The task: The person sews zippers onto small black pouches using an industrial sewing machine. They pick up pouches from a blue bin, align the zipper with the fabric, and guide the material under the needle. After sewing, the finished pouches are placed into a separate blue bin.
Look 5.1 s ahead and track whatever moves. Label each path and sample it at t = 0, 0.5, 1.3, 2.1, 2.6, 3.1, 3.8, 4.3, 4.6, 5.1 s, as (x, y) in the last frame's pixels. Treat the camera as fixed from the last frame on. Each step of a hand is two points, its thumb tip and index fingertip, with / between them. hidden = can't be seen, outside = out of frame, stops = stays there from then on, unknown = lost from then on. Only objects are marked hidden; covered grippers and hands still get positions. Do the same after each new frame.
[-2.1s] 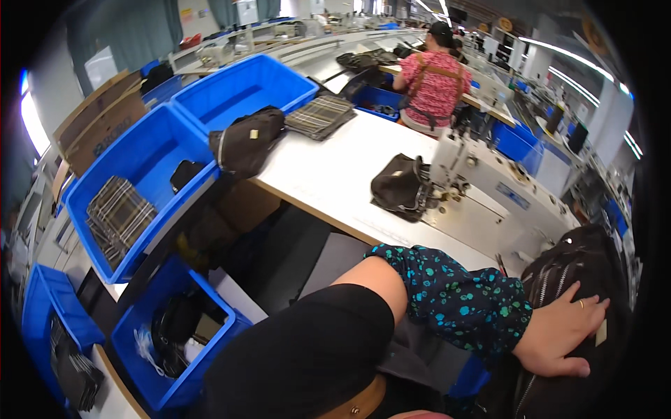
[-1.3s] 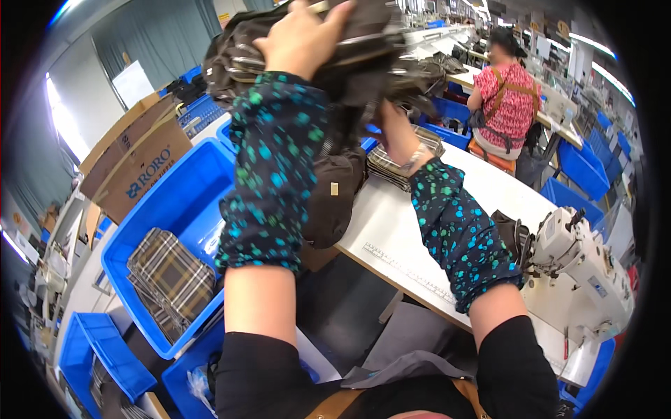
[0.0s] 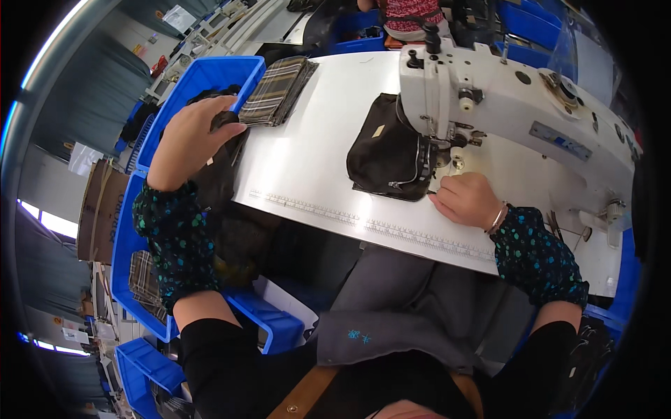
left hand: (240, 123)/(236, 97) (408, 186)/(418, 171) (414, 196)/(427, 180) (401, 180)/(417, 165) (401, 192)/(420, 177) (410, 182)/(427, 172) (420, 176)/(424, 162) (412, 181)/(420, 169) (416, 186)/(422, 166) (399, 180)/(416, 169)
right hand: (434, 198)/(448, 201) (437, 200)/(436, 194) (430, 213)/(433, 210) (437, 195)/(430, 178) (436, 201)/(434, 192) (436, 200)/(433, 190) (436, 188)/(438, 187) (435, 190)/(438, 189) (437, 186)/(439, 183) (426, 202)/(426, 193)

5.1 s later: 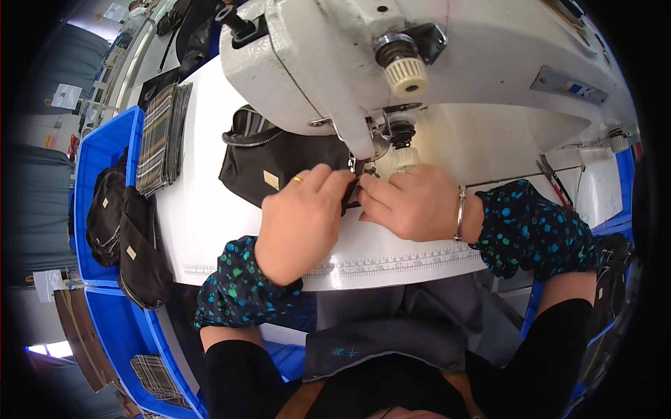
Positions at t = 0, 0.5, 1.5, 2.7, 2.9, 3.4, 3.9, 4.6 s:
left hand: (332, 197)/(348, 174) (337, 198)/(360, 155) (333, 206)/(353, 178) (344, 188)/(359, 165) (351, 189)/(363, 161) (348, 183)/(357, 159) (353, 184)/(364, 172) (344, 170)/(358, 152)
right hand: (377, 209)/(373, 196) (374, 212)/(362, 193) (371, 224)/(364, 207) (381, 210)/(377, 191) (381, 212)/(379, 192) (380, 204)/(386, 195) (380, 223)/(379, 206) (376, 204)/(370, 183)

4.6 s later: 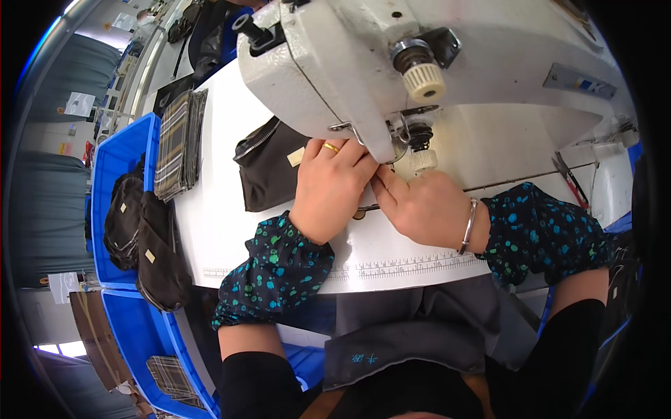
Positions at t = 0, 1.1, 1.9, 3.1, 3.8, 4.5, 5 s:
black zippered pouch with label: (299, 162) (292, 160) (334, 216) (341, 211) (340, 196) (336, 174) (334, 157)
left hand: (362, 173)/(376, 155) (346, 175)/(365, 149) (354, 182)/(370, 155) (368, 221)/(384, 188) (370, 216)/(383, 186) (362, 215)/(389, 196) (363, 194)/(386, 173)
right hand: (395, 206)/(388, 185) (391, 204)/(383, 180) (386, 244)/(380, 224) (410, 263)/(418, 249) (406, 243)/(417, 235) (410, 242)/(411, 223) (407, 218)/(408, 203)

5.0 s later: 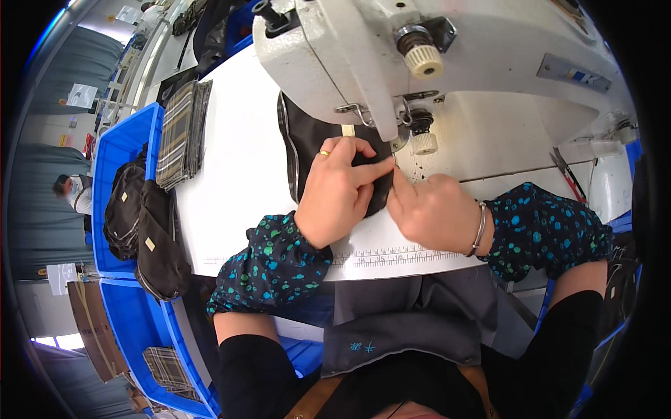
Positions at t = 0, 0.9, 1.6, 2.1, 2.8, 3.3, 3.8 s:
black zippered pouch with label: (335, 147) (334, 141) (325, 127) (307, 114) (349, 230) hidden (621, 293)
left hand: (364, 184)/(387, 163) (358, 196)/(367, 192) (357, 179)/(373, 165) (351, 152)/(366, 133) (396, 261)/(393, 227) (338, 223)/(341, 210) (356, 227)/(356, 214)
right hand: (407, 208)/(408, 193) (406, 201)/(408, 196) (405, 177)/(407, 174) (404, 170)/(408, 170) (401, 248)/(411, 239) unknown

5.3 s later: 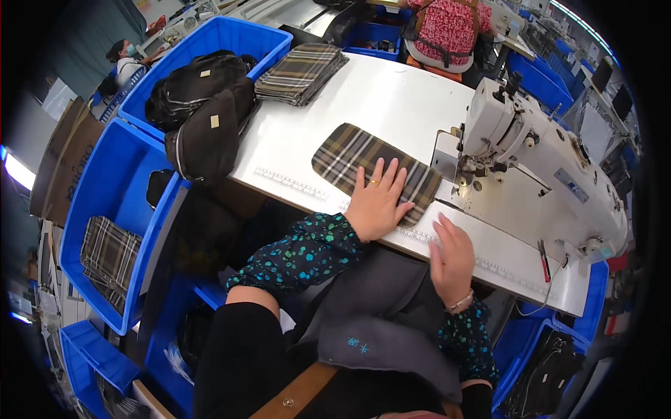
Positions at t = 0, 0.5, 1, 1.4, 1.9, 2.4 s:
black zippered pouch with label: (212, 131) (212, 131) (212, 131) (172, 133) (330, 277) (381, 301)
left hand: (407, 203)/(400, 168) (298, 185)/(280, 167) (193, 169)/(194, 183) (129, 133)/(142, 132) (374, 289)/(366, 272) (382, 270)/(376, 284)
right hand: (433, 244)/(440, 224) (398, 253)/(420, 207) (407, 236)/(424, 202) (405, 237)/(423, 202) (365, 291)/(372, 262) (395, 293)/(400, 280)

